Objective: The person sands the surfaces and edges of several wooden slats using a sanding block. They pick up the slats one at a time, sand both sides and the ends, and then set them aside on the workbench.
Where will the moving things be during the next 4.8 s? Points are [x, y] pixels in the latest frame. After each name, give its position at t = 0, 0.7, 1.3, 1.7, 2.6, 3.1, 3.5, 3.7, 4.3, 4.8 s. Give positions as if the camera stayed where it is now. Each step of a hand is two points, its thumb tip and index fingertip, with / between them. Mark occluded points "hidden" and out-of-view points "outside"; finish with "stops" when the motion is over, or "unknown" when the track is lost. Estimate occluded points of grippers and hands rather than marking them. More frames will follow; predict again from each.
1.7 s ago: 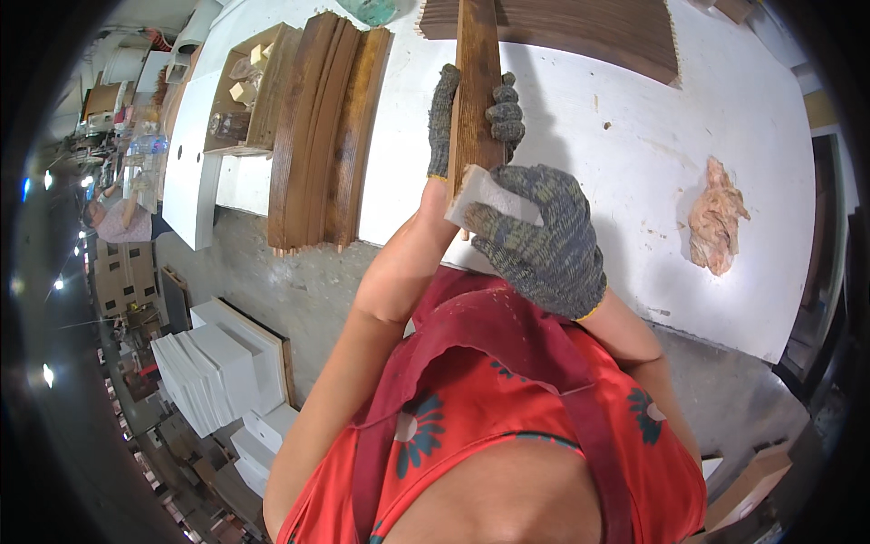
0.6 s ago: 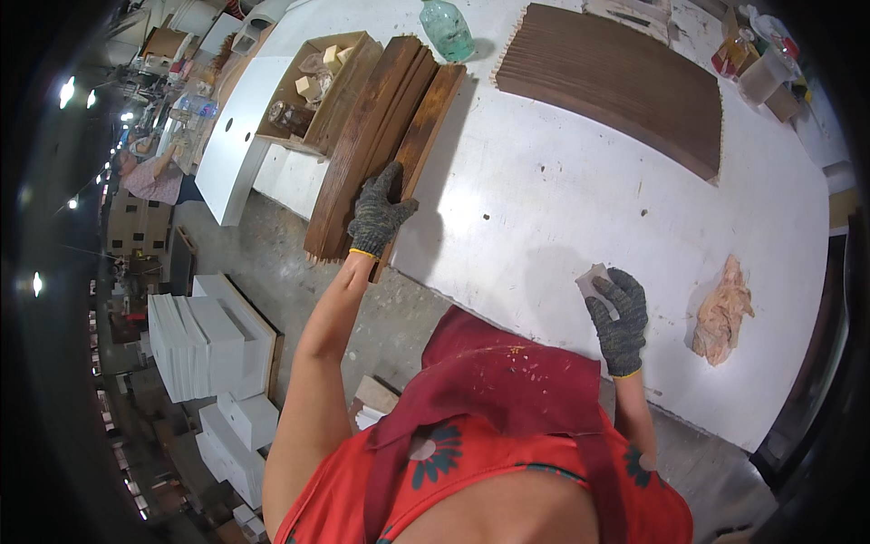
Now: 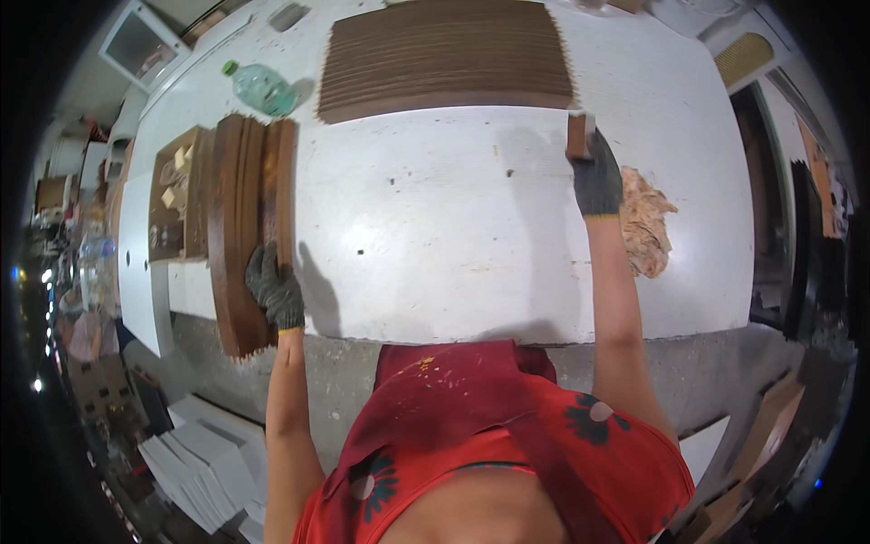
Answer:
sanding block: [580, 137] [558, 148] [400, 181] [397, 35] [312, 293] [282, 252] [362, 284] [416, 198] [215, 278] [232, 319]
brown wooden slat: [443, 102] [419, 123] [370, 116] [366, 193] [308, 212] [296, 175] [256, 157] [238, 182] [253, 198] [242, 210]
left hand: [280, 268]/[273, 244] [459, 155]/[460, 91] [372, 162]/[353, 105] [380, 199]/[359, 155] [342, 200]/[321, 162] [343, 185]/[288, 140] [313, 194]/[240, 130] [301, 201]/[238, 141] [305, 197]/[286, 165] [301, 331]/[306, 300]
right hand: [595, 138]/[586, 126] [583, 165]/[567, 126] [383, 250]/[420, 192] [410, 80]/[428, 17] [329, 352]/[299, 332] [326, 313]/[277, 288] [386, 337]/[371, 271] [425, 247]/[436, 163] [262, 319]/[206, 307] [289, 348]/[217, 334]

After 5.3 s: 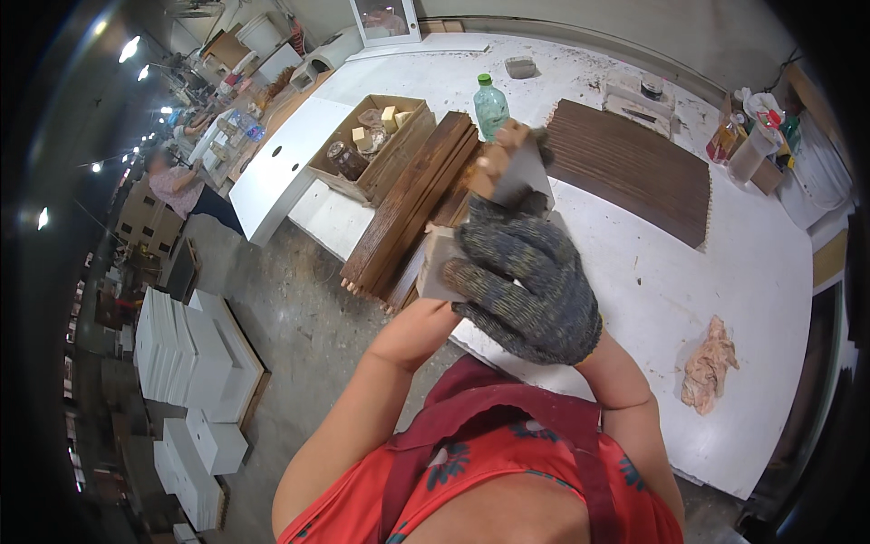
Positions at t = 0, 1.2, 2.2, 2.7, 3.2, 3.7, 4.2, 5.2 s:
sanding block: [443, 265] [592, 150] [447, 130] [505, 269] [583, 255] [665, 130] [570, 222] [608, 332]
brown wooden slat: [514, 170] [484, 139] [462, 171] [433, 164] [521, 140] [582, 221] [554, 203] [553, 242]
left hand: [465, 300]/[475, 283] [466, 179]/[467, 149] [421, 98]/[446, 86] [365, 90]/[396, 86] [502, 189]/[510, 169] [550, 258]/[551, 252] [529, 241]/[532, 225] [545, 202]/[568, 206]
right hand: [481, 304]/[456, 271] [585, 181]/[616, 127] [463, 162]/[451, 138] [513, 286]/[504, 265] [593, 260]/[590, 243] [665, 148]/[678, 124] [569, 247]/[568, 217] [629, 338]/[610, 320]

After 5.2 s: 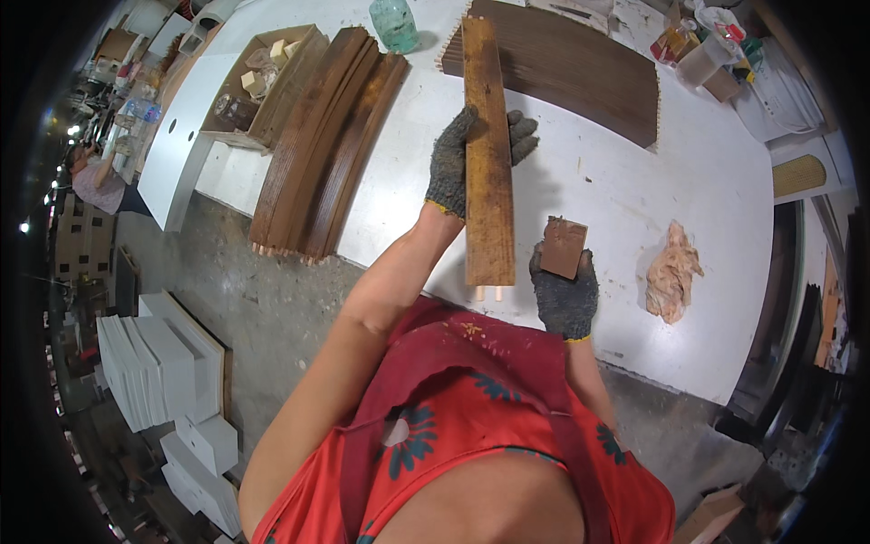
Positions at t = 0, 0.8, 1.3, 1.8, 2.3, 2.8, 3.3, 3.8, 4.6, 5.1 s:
sanding block: [563, 248] [501, 268] [497, 266] [573, 264] [528, 243] [521, 271] [503, 252] [528, 281] [509, 277] [501, 267]
brown wooden slat: [487, 152] [500, 156] [497, 162] [485, 165] [480, 163] [474, 160] [473, 157] [491, 173] [501, 168] [493, 168]
left hand: [472, 108]/[502, 110] [486, 120]/[509, 121] [486, 119]/[510, 123] [475, 113]/[507, 115] [472, 116]/[491, 118] [478, 121]/[491, 125] [478, 132]/[491, 127] [497, 132]/[502, 142] [490, 141]/[529, 151] [483, 143]/[521, 150]
right hand: [588, 255]/[564, 234] [508, 297]/[498, 281] [507, 295]/[495, 273] [563, 291]/[575, 264] [509, 280]/[520, 252] [514, 299]/[513, 281] [494, 286]/[494, 260] [516, 305]/[518, 285] [513, 304]/[505, 285] [507, 298]/[498, 271]

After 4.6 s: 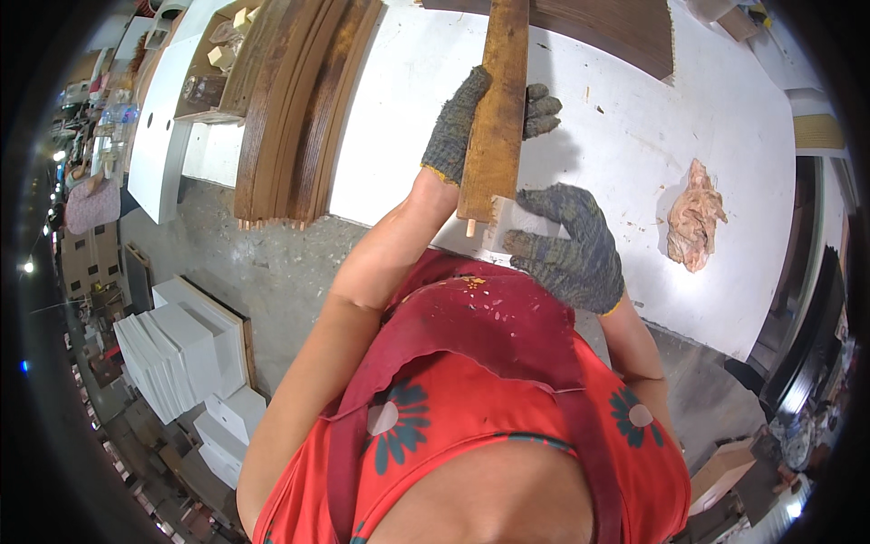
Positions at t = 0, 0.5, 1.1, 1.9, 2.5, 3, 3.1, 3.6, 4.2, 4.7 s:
sanding block: [514, 227] [505, 215] [513, 40] [605, 132] [596, 129] [618, 125] [654, 114] [686, 98] [657, 124] outside
brown wooden slat: [499, 102] [490, 102] [471, 94] [355, 97] [341, 81] [348, 68] [330, 91] stops
brown wooden slat: hidden hidden [555, 23] [555, 23] [555, 23] [555, 23] [555, 23] [555, 27] [530, 31] outside
left hand: [479, 72]/[528, 81] [472, 76]/[519, 81] [446, 91]/[490, 105] [341, 155]/[337, 141] [331, 133]/[315, 111] [325, 130]/[318, 113] [319, 138]/[317, 118] [458, 178]/[462, 159] [584, 68]/[609, 36] [565, 16]/outside
right hand: [520, 257]/[510, 237] [513, 250]/[500, 221] [515, 55]/[510, 39] [614, 137]/[609, 120] [602, 136]/[600, 114] [630, 132]/[626, 115] [671, 122]/[661, 107] [691, 103]/[684, 86] [679, 152]/[677, 114] [612, 54]/[711, 13]

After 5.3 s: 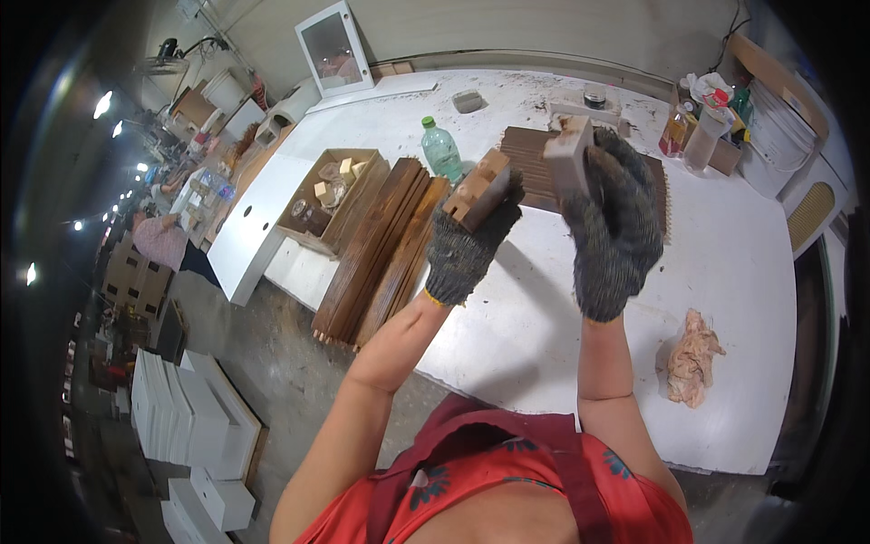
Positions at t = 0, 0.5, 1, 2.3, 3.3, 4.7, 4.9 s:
sanding block: [570, 159] [486, 217] [550, 227] [508, 177] [428, 119] [530, 146] [519, 94]
brown wooden slat: [478, 190] [468, 202] [470, 167] [489, 179] [480, 246] [468, 169] [493, 161]
left hand: [512, 211]/[507, 184] [487, 229]/[482, 190] [484, 208]/[453, 141] [502, 208]/[487, 176] [432, 189]/[446, 164] [450, 167]/[452, 153] [474, 163]/[470, 146]
right hand: [552, 195]/[582, 154] [475, 274]/[482, 232] [556, 259]/[559, 205] [505, 216]/[524, 160] [432, 178]/[431, 124] [537, 175]/[545, 135] [495, 95]/[495, 53]

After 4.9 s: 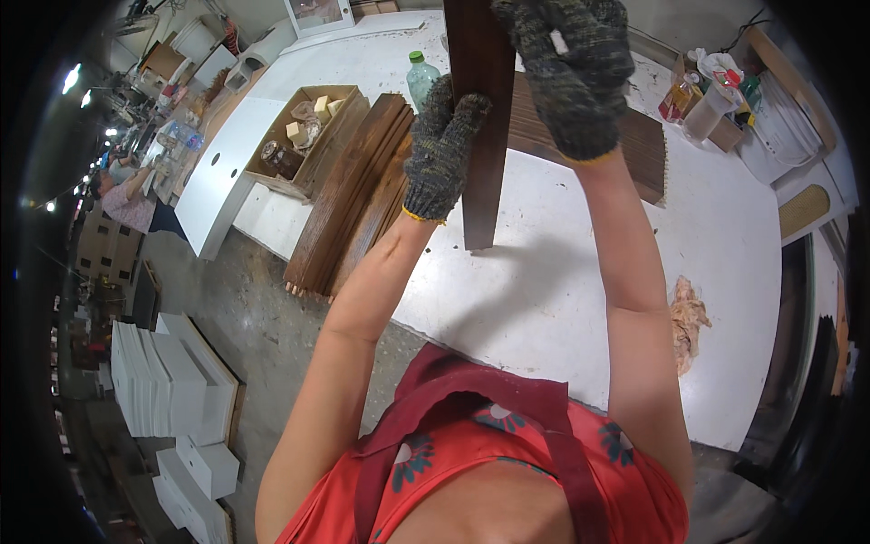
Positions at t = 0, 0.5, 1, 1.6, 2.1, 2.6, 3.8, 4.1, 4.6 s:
sanding block: [546, 27] [492, 88] [488, 239] [538, 278] [584, 302] [504, 313] [529, 288] [517, 353] [533, 265]
brown wooden slat: [485, 102] [473, 120] [449, 141] [497, 174] [510, 230] [524, 220] [516, 227] stops
left hand: [473, 100]/[468, 82] [454, 100]/[454, 76] [410, 94]/[411, 78] [493, 201]/[490, 196] [495, 217]/[529, 227] [510, 219]/[532, 224] [505, 213]/[538, 225] [508, 221]/[533, 227] [504, 219]/[530, 228]
right hand: [516, 24]/outside [506, 116]/[493, 92] [494, 260]/[485, 245] [544, 286]/[541, 268] [596, 308]/[591, 291] [508, 338]/[496, 321] [525, 314]/[535, 282] [521, 374]/[520, 343] [530, 285]/[528, 269]

